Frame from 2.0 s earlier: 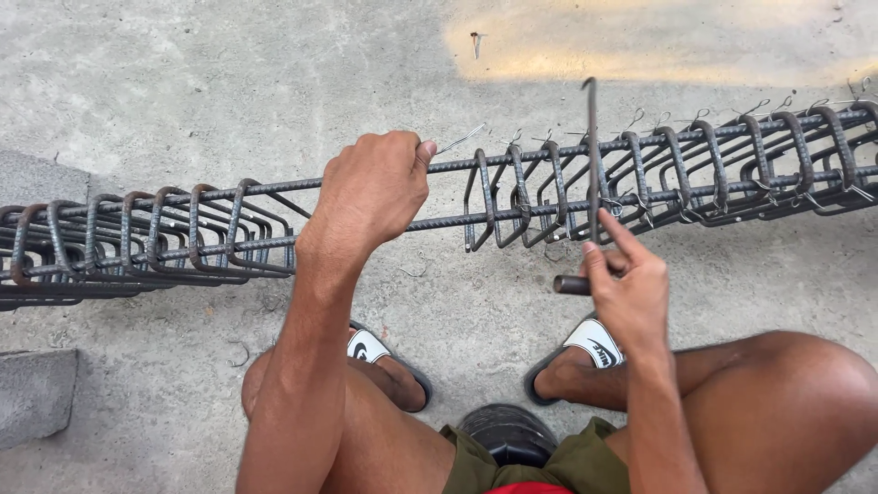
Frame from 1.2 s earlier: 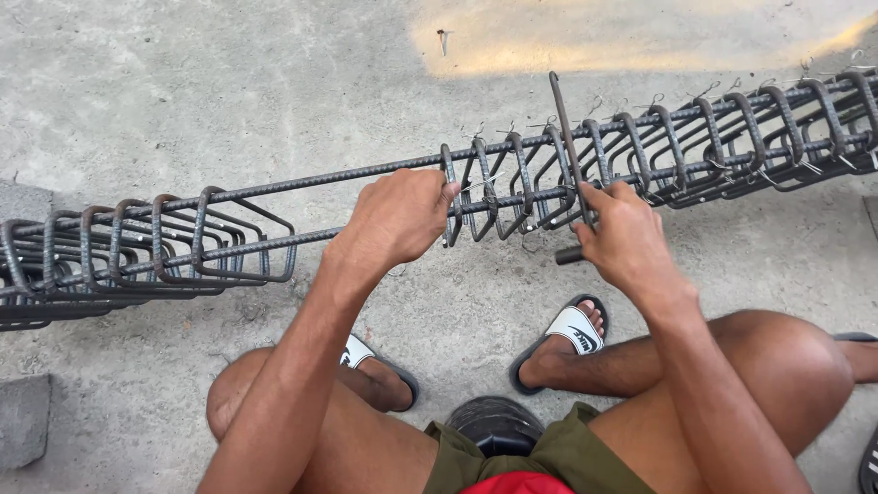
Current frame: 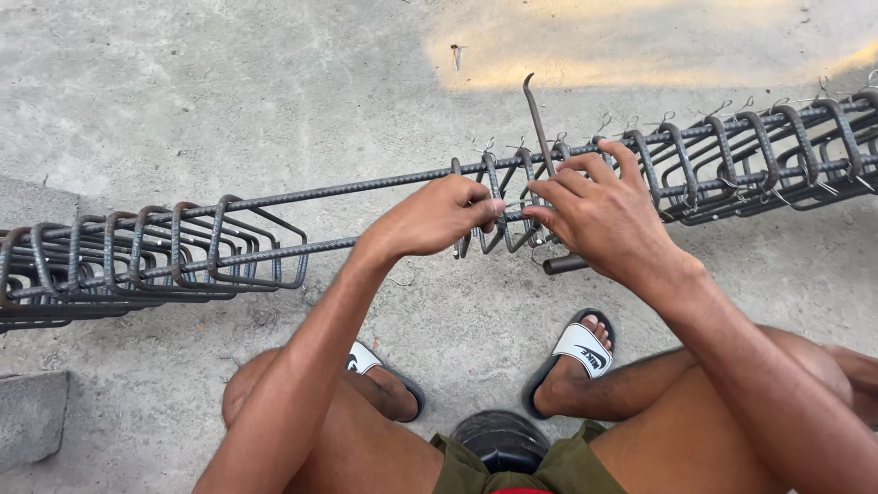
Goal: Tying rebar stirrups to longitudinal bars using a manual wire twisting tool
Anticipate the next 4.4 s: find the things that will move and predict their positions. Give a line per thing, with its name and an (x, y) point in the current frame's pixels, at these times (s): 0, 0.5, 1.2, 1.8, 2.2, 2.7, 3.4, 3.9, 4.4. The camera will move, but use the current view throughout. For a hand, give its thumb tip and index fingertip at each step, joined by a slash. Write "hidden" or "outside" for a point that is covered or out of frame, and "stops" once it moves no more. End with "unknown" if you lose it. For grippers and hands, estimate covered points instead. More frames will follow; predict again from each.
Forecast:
short thin tie wire: (503, 207) (529, 195) hidden hidden hidden hidden hidden hidden hidden
left hand: (493, 207)/(489, 235) (518, 186)/(500, 204) (455, 129)/(444, 140) (459, 170)/(456, 184) (446, 178)/(456, 192) (450, 176)/(449, 187) (457, 158)/(462, 160) (450, 157)/(455, 157) (448, 156)/(451, 158)
right hand: (529, 204)/(539, 188) (537, 186)/(558, 191) (563, 169)/(568, 170) (505, 179)/(512, 187) (503, 187)/(506, 191) (501, 187)/(505, 192) (491, 174)/(500, 179) (504, 184)/(508, 185) (496, 173)/(488, 150)

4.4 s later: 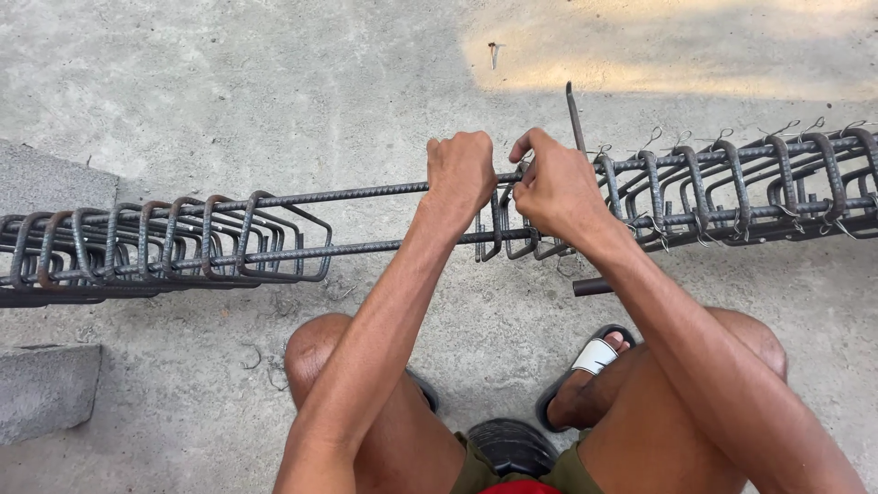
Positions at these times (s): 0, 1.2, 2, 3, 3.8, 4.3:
T-handled steel wire twisting hook: (589, 189) (589, 189) (592, 189) (589, 269) (577, 254) (567, 254)
left hand: (474, 168)/(477, 169) (514, 164)/(496, 164) (507, 162)/(490, 155) (526, 157)/(496, 161) (527, 154)/(509, 161) (524, 153)/(505, 162)
right hand: (523, 189)/(515, 165) (591, 178)/(601, 169) (599, 259)/(617, 210) (634, 363)/(625, 273) (621, 340)/(603, 252) (611, 309)/(582, 257)

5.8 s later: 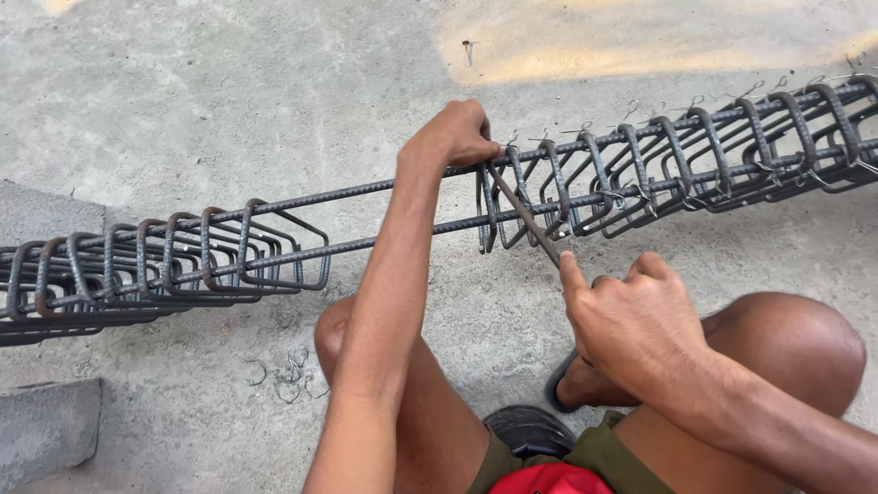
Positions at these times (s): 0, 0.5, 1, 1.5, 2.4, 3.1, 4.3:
T-handled steel wire twisting hook: (546, 244) (544, 249) (545, 244) (547, 248) (520, 262) (509, 291) (526, 305)
rectangular rebar stirrup: (487, 209) (487, 209) (478, 209) (478, 209) (469, 199) (470, 209) (461, 202)
left hand: (498, 157)/(486, 156) (492, 151)/(479, 163) (482, 150)/(477, 157) (479, 152)/(473, 157) (471, 144)/(471, 143) (473, 161)/(459, 158) (469, 157)/(459, 151)
right hand: (593, 308)/(575, 247) (572, 303)/(574, 270) (586, 311)/(574, 272) (576, 308)/(568, 267) (564, 296)/(531, 280) (556, 330)/(529, 308) (563, 335)/(551, 313)

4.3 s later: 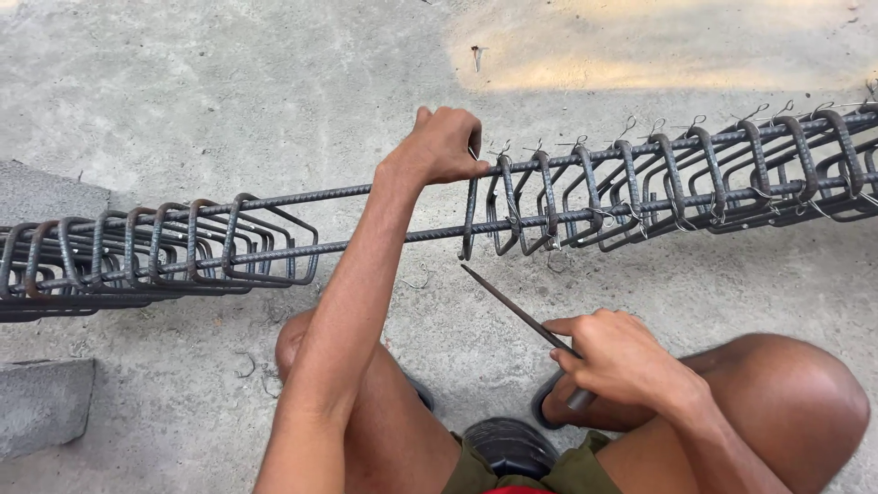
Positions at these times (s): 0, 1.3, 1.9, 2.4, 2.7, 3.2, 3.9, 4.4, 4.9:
T-handled steel wire twisting hook: (530, 321) (532, 250) (517, 222) (513, 216) (465, 250) (479, 244) (566, 260) (568, 249) (550, 257)
short thin tie wire: (480, 156) (490, 159) (478, 169) (469, 171) (473, 164) (473, 164) (493, 159) (495, 156) (489, 160)
rectangular rebar stirrup: (469, 214) (475, 213) (470, 214) (474, 211) (475, 205) (475, 205) (492, 206) stops
left hand: (481, 167)/(471, 161) (493, 151)/(481, 159) (470, 160)/(470, 159) (460, 156)/(457, 157) (414, 104)/(410, 110) (430, 117)/(423, 128) (501, 144)/(484, 153) (507, 142)/(489, 151) (500, 139)/(484, 157)
right hand: (565, 354)/(555, 330) (541, 315)/(549, 277) (522, 270)/(524, 243) (517, 272)/(520, 242) (479, 312)/(483, 277) (487, 306)/(496, 270) (600, 319)/(599, 285) (602, 300)/(597, 265) (578, 321)/(575, 282)

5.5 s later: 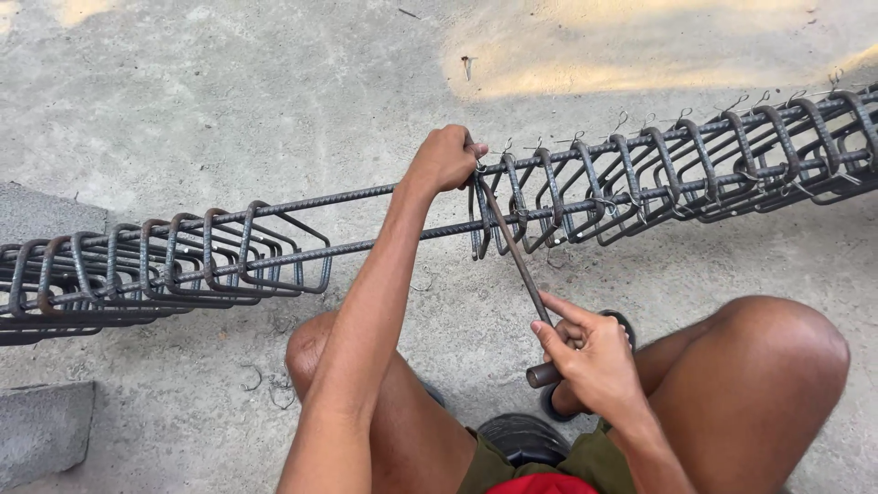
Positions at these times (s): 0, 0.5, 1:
T-handled steel wire twisting hook: (520, 263) (530, 262) (517, 236)
left hand: (483, 147)/(472, 163) (484, 147)/(472, 159) (461, 145)/(444, 152)
right hand: (539, 333)/(541, 297) (553, 322)/(554, 288) (518, 304)/(524, 272)

